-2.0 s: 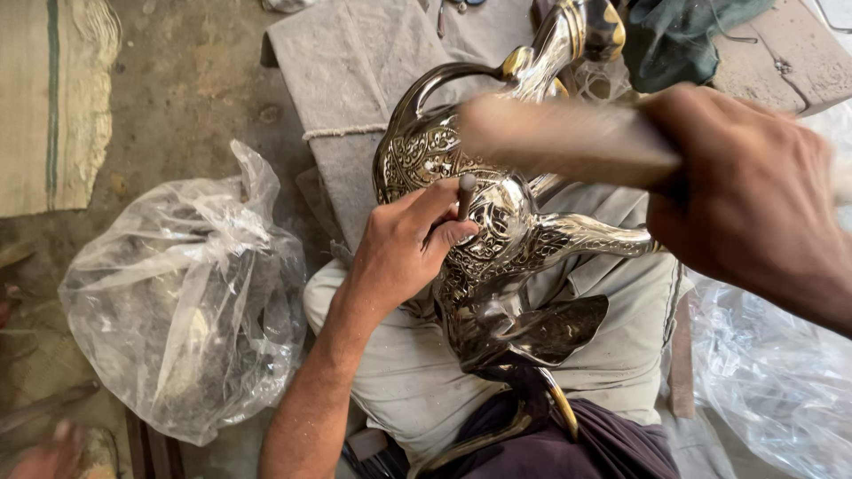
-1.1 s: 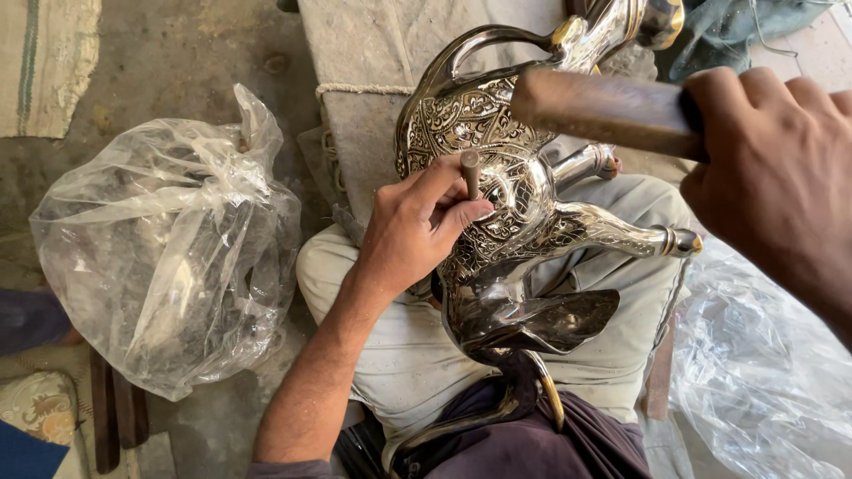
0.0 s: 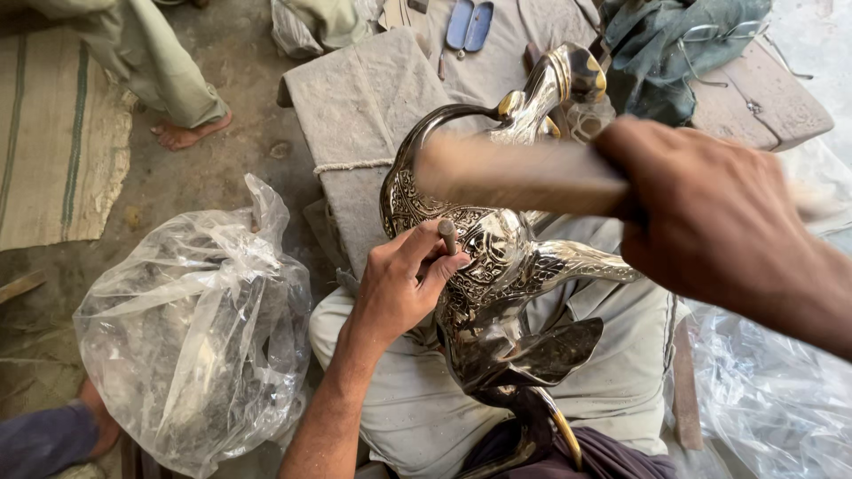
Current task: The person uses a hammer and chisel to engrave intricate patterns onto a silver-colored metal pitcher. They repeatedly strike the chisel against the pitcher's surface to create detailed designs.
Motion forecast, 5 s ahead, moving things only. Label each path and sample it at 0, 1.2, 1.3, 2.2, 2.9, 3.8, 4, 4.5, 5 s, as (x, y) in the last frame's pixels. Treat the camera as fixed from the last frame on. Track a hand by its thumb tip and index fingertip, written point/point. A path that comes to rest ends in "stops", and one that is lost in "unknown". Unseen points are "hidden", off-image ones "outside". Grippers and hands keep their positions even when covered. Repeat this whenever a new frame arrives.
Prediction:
engraved silver metal elephant figure: (487, 246) (487, 246) (487, 246) (487, 246) (463, 219) (498, 230) (486, 232) (481, 239) (481, 239)
wooden mallet stick: (572, 178) (604, 156) (661, 131) (631, 211) (661, 237) (653, 260) (689, 240) (718, 142) (575, 128)
small engraving chisel: (450, 239) (477, 236) (479, 234) (482, 232) (421, 333) (447, 330) (394, 275) (434, 235) (444, 229)
left hand: (467, 259)/(455, 234) (477, 258)/(481, 222) (476, 258)/(482, 221) (480, 250)/(488, 223) (439, 359)/(434, 336) (463, 354)/(456, 340) (424, 285)/(403, 269) (462, 234)/(435, 217) (465, 227)/(451, 223)
right hand: (642, 195)/(624, 169) (632, 191)/(620, 152) (620, 193)/(638, 172) (655, 234)/(654, 195) (629, 264)/(652, 232) (627, 293)/(637, 271) (664, 277)/(685, 259) (694, 221)/(710, 169) (649, 108)/(600, 80)

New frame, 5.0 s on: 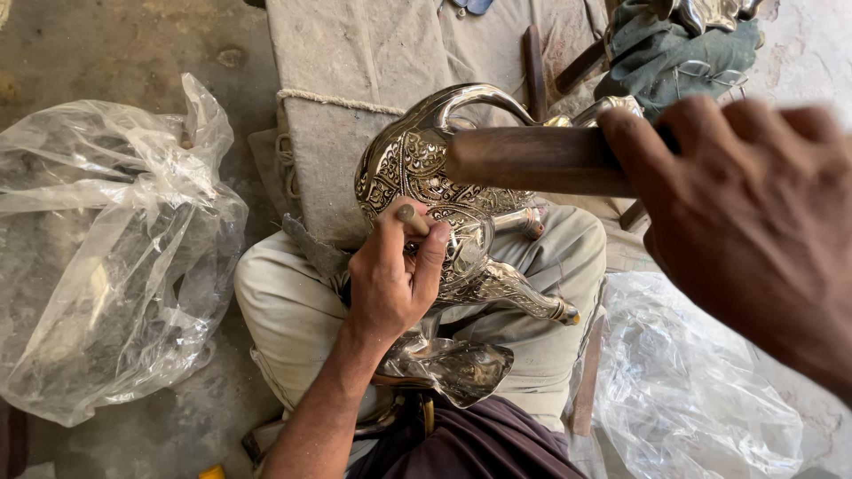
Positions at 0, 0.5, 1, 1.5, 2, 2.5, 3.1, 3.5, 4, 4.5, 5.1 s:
wooden mallet stick: (586, 161) (536, 169) (506, 151) (525, 180) (539, 183) (538, 190) (570, 205) (556, 155) (424, 213) (459, 208) (448, 206)
small engraving chisel: (417, 222) (415, 234) (409, 221) (407, 224) hidden hidden (362, 235) (379, 233) hidden hidden hidden
left hand: (441, 227)/(425, 217) (438, 229)/(423, 217) (434, 227)/(422, 214) (431, 223)/(419, 217) (430, 230)/(421, 213) (442, 237)/(424, 214) (395, 233)/(380, 225) (411, 234)/(390, 226) (409, 248)/(393, 236) (415, 241)/(415, 246) (409, 246)/(400, 231)
right hand: (665, 169)/(629, 121) (611, 163)/(563, 91) (576, 161)/(539, 80) (607, 179)/(584, 140) (578, 172)/(547, 132) (578, 158)/(541, 105) (632, 205)/(593, 152) (594, 151)/(566, 114) (516, 189)/(463, 131) (504, 182)/(478, 138) (484, 179)/(469, 131)

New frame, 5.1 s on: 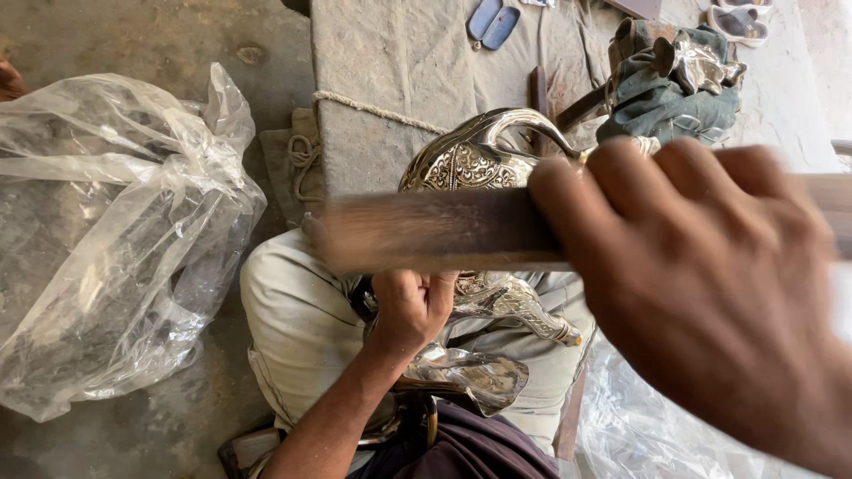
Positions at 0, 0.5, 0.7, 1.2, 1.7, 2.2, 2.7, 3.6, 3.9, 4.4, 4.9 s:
engraved silver metal elephant figure: (477, 279) (477, 279) (477, 279) (480, 260) (539, 297) stops
wooden mallet stick: (532, 229) (585, 255) (585, 269) (602, 315) (636, 307) (612, 314) (634, 321) (579, 318) (639, 332) (585, 323) (579, 326)
small engraving chisel: hidden (362, 265) (360, 275) (519, 227) (557, 255) (567, 268) (564, 271) (564, 273) (561, 274) (563, 275) (565, 284)
left hand: (448, 264)/(439, 249) (418, 265)/(388, 250) (389, 277)/(365, 262) (527, 262)/(525, 226) (546, 286)/(567, 236) (555, 294)/(579, 254) (538, 289)/(559, 263) (540, 291)/(561, 263) (539, 287)/(560, 261) (541, 288)/(558, 264) (545, 289)/(564, 273)
right hand: (573, 209)/(562, 165) (614, 247)/(620, 212) (623, 287)/(638, 271) (576, 357)/(588, 352) (606, 351)/(632, 314) (603, 358)/(630, 313) (601, 355)/(625, 324) (584, 364)/(608, 327) (595, 365)/(632, 341) (590, 381)/(619, 336) (586, 375)/(612, 332)

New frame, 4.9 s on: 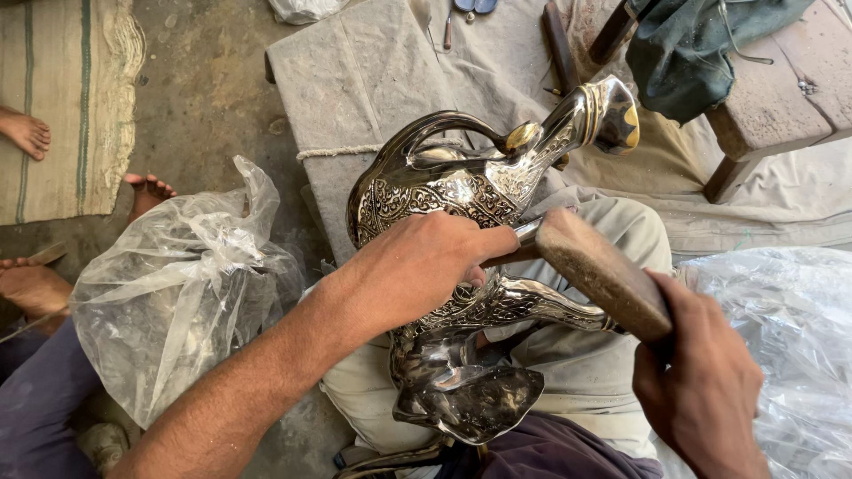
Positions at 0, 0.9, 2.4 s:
wooden mallet stick: (615, 282) (645, 220) (598, 190)
small engraving chisel: (513, 255) (434, 229) (442, 254)
left hand: (487, 269)/(508, 244) (457, 251)/(444, 213) (462, 268)/(451, 248)
right hand: (641, 338)/(657, 281) (694, 259)/(696, 194) (667, 183)/(634, 145)

